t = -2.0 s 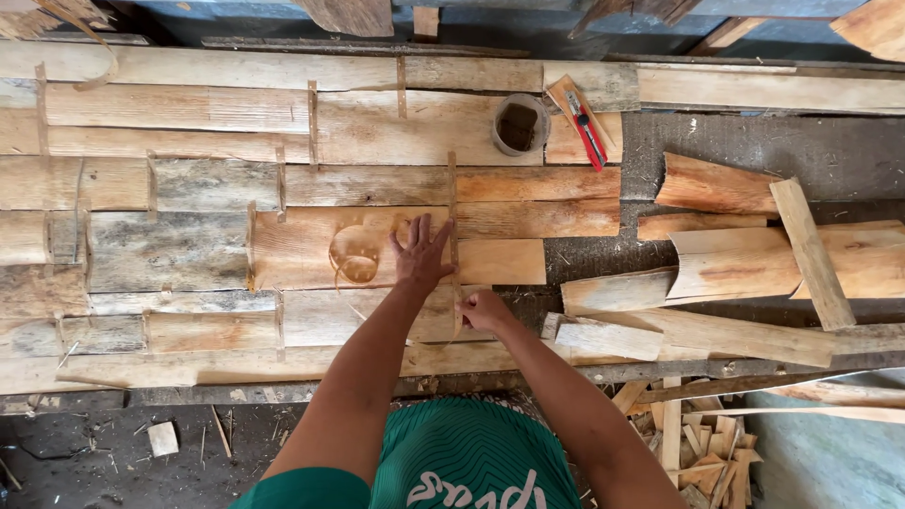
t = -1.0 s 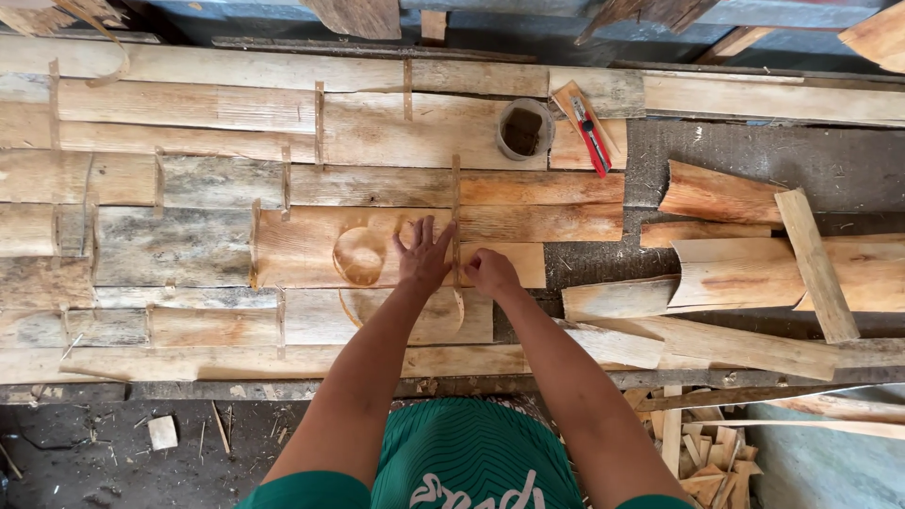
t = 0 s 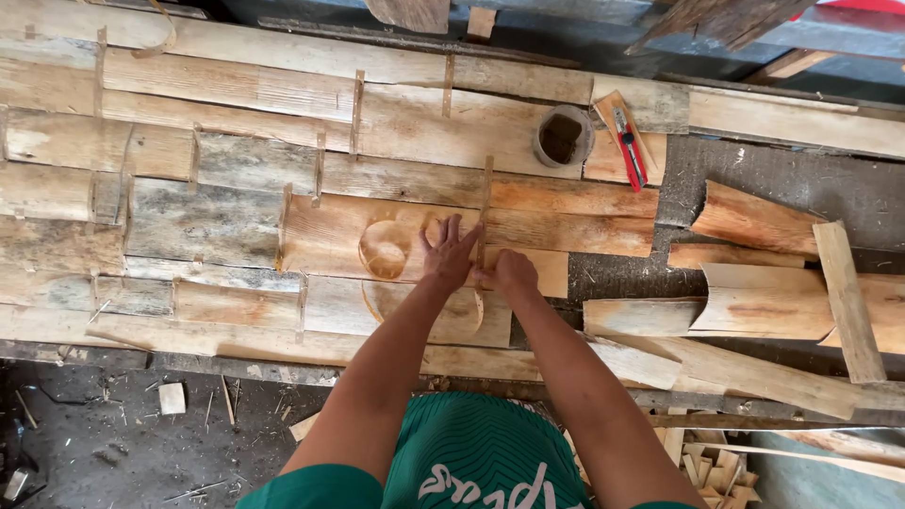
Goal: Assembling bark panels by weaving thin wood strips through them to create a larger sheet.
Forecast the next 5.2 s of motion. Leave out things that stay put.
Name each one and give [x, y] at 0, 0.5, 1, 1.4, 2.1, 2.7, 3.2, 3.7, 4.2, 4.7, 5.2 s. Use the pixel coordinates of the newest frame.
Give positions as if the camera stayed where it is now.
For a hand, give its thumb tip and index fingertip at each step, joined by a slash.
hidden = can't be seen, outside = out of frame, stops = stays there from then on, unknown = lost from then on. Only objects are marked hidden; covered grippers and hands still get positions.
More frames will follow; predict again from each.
long curled strip of thin tan tape: [383, 263] [387, 264] [388, 259] [394, 253] [409, 249] [411, 253] [406, 250] [419, 250] stops
left hand: [468, 264]/[480, 224] [465, 264]/[481, 227] [451, 244]/[467, 225] [438, 288]/[437, 275] [433, 279]/[436, 277] [429, 273]/[439, 272] [424, 260]/[430, 254] [460, 271]/[474, 250] [463, 273]/[482, 252] [460, 276]/[483, 252] [470, 288]/[484, 252]
right hand: [472, 277]/[496, 276] [471, 277]/[497, 279] [471, 274]/[502, 271] [474, 273]/[501, 267] [478, 281]/[499, 276] [491, 282]/[499, 276] [492, 279]/[498, 278] [494, 279]/[496, 277] [491, 285]/[497, 286] [479, 306]/[486, 312] [478, 308]/[483, 316]

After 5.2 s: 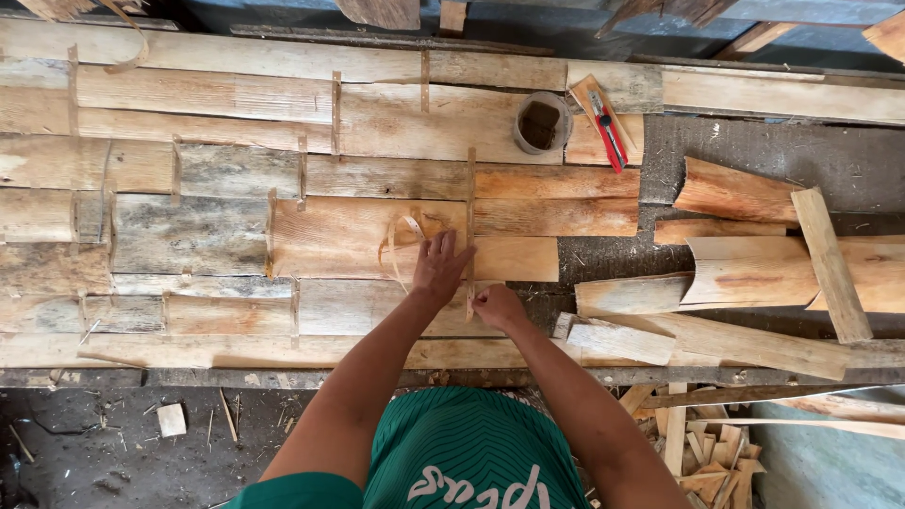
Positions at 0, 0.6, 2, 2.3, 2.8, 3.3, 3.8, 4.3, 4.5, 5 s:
long curled strip of thin tan tape: [406, 246] [406, 245] [403, 267] [400, 265] [406, 266] [403, 269] [413, 275] stops
left hand: [461, 282]/[472, 245] [457, 276]/[473, 247] [481, 328]/[462, 304] [460, 326]/[459, 318] [471, 317]/[460, 326] [462, 329]/[456, 319] [472, 318]/[462, 327] [475, 321]/[469, 321] [473, 318]/[471, 318] [485, 332]/[481, 322]
right hand: [470, 302]/[476, 310] [465, 289]/[485, 286] stops

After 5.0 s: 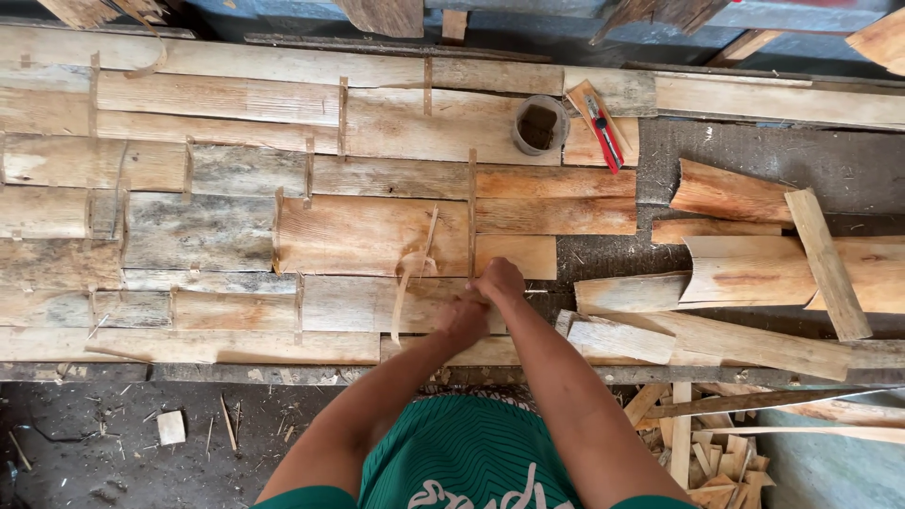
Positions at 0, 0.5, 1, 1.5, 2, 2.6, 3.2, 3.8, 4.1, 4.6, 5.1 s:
left hand: [484, 324]/[480, 314] [460, 308]/[457, 306] [465, 290]/[473, 273] [463, 292]/[470, 269] [463, 291]/[467, 272] [464, 285]/[465, 268] [465, 280]/[466, 253] [464, 284]/[467, 263] stops
right hand: [466, 289]/[489, 279] [470, 290]/[490, 286] [474, 288]/[488, 284] [468, 246]/[496, 256] [464, 236]/[496, 258] [465, 229]/[494, 243] [461, 230]/[496, 238] [462, 223]/[498, 235] [467, 235]/[494, 238] [463, 242]/[492, 243] [465, 245]/[491, 241]

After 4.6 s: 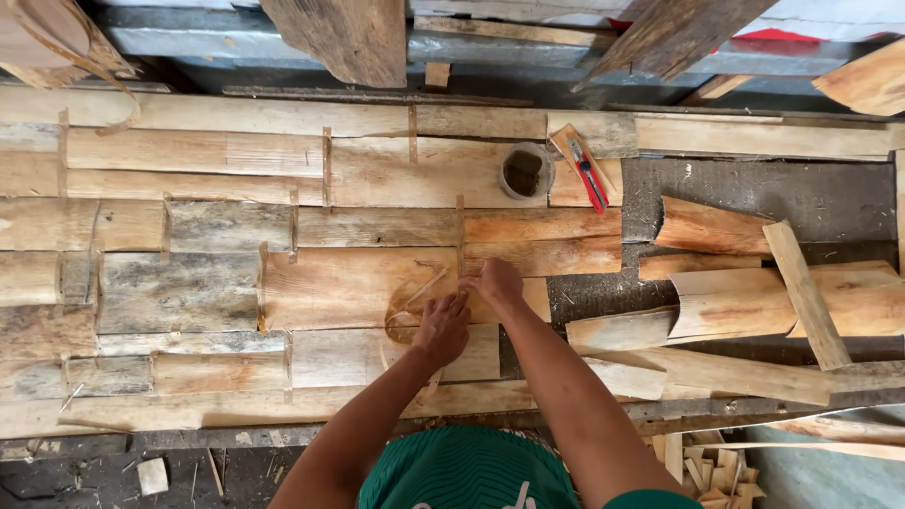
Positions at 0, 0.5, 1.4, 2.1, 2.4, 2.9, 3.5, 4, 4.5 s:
long curled strip of thin tan tape: [404, 317] [405, 315] [406, 315] [399, 322] [401, 324] [399, 321] [402, 297] [413, 291] [388, 290]
left hand: [464, 329]/[465, 308] [464, 331]/[466, 311] [464, 330]/[466, 311] [443, 321]/[436, 319] [438, 324]/[432, 318] [439, 328]/[440, 321] [360, 286]/[347, 298] [404, 246]/[391, 236] [515, 213]/[506, 226]
right hand: [457, 284]/[486, 284] [459, 287]/[485, 281] [475, 279]/[484, 281] [491, 300]/[488, 294] [492, 306]/[493, 300] [446, 320]/[445, 320] [533, 267]/[534, 267] [512, 249]/[512, 245] [546, 188]/[549, 187]

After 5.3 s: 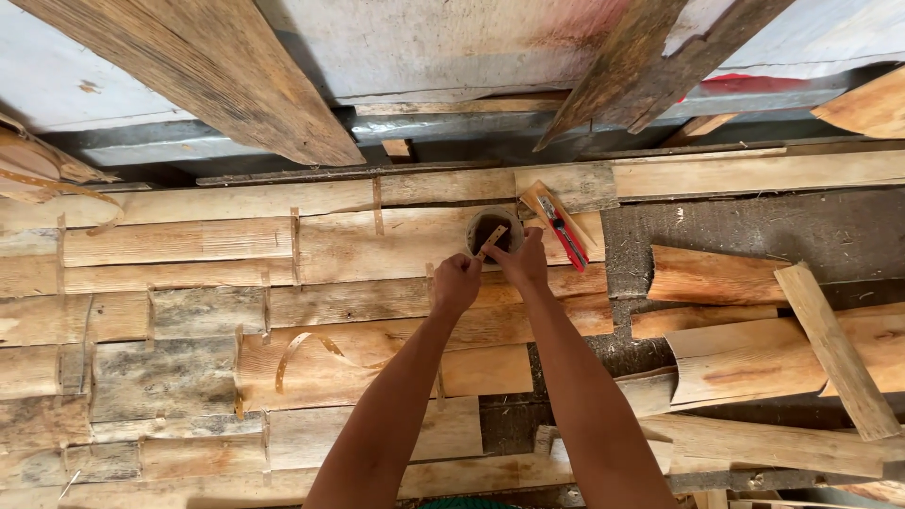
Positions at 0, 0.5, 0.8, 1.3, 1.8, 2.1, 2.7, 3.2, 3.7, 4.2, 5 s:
long curled strip of thin tan tape: [353, 361] [344, 366] [335, 380] [333, 357] [330, 363] stops
left hand: [478, 258]/[473, 275] [471, 272]/[463, 291] [428, 302]/[429, 308] [364, 310]/[371, 319] [360, 314]/[369, 323] [364, 317]/[374, 326] [364, 317]/[373, 330] [366, 319]/[376, 329] [366, 319]/[375, 331] [367, 321]/[375, 331] [389, 321]/[387, 320]
right hand: [483, 246]/[524, 231] [482, 245]/[522, 233] [481, 237]/[515, 234] [436, 272]/[442, 273] [373, 275]/[380, 272] [368, 275]/[377, 273] [367, 278]/[379, 277] [367, 276]/[380, 276] [370, 287]/[386, 277] [368, 291]/[384, 276] [372, 290]/[393, 268]

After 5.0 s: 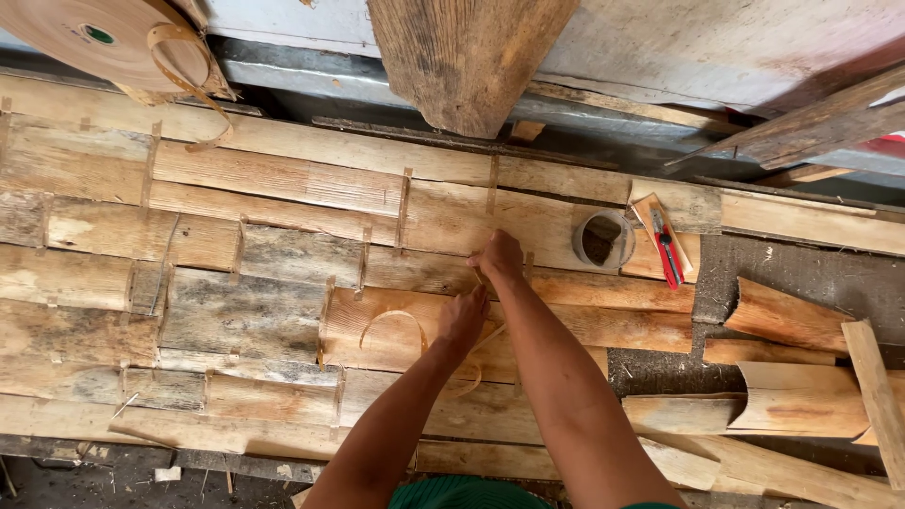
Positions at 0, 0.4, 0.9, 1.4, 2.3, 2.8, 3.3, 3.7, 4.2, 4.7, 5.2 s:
long curled strip of thin tan tape: [421, 332] [425, 330] [420, 322] [416, 322] [400, 328] stops
left hand: [487, 298]/[482, 296] [481, 302]/[480, 300] [461, 293]/[456, 300] [453, 286]/[453, 294] [431, 314]/[435, 325] [431, 315]/[435, 325] [433, 318]/[439, 330] [431, 315]/[438, 330] [430, 316]/[437, 329] [431, 317]/[438, 331] [441, 318]/[435, 325]
right hand: [468, 263]/[491, 245] [467, 261]/[488, 252] [472, 258]/[490, 255] [470, 249]/[488, 250] [454, 287]/[461, 286] [446, 283]/[461, 291] [439, 284]/[461, 291] [435, 285]/[460, 293] [433, 294]/[460, 292] [433, 296]/[462, 292] [432, 299]/[463, 285]

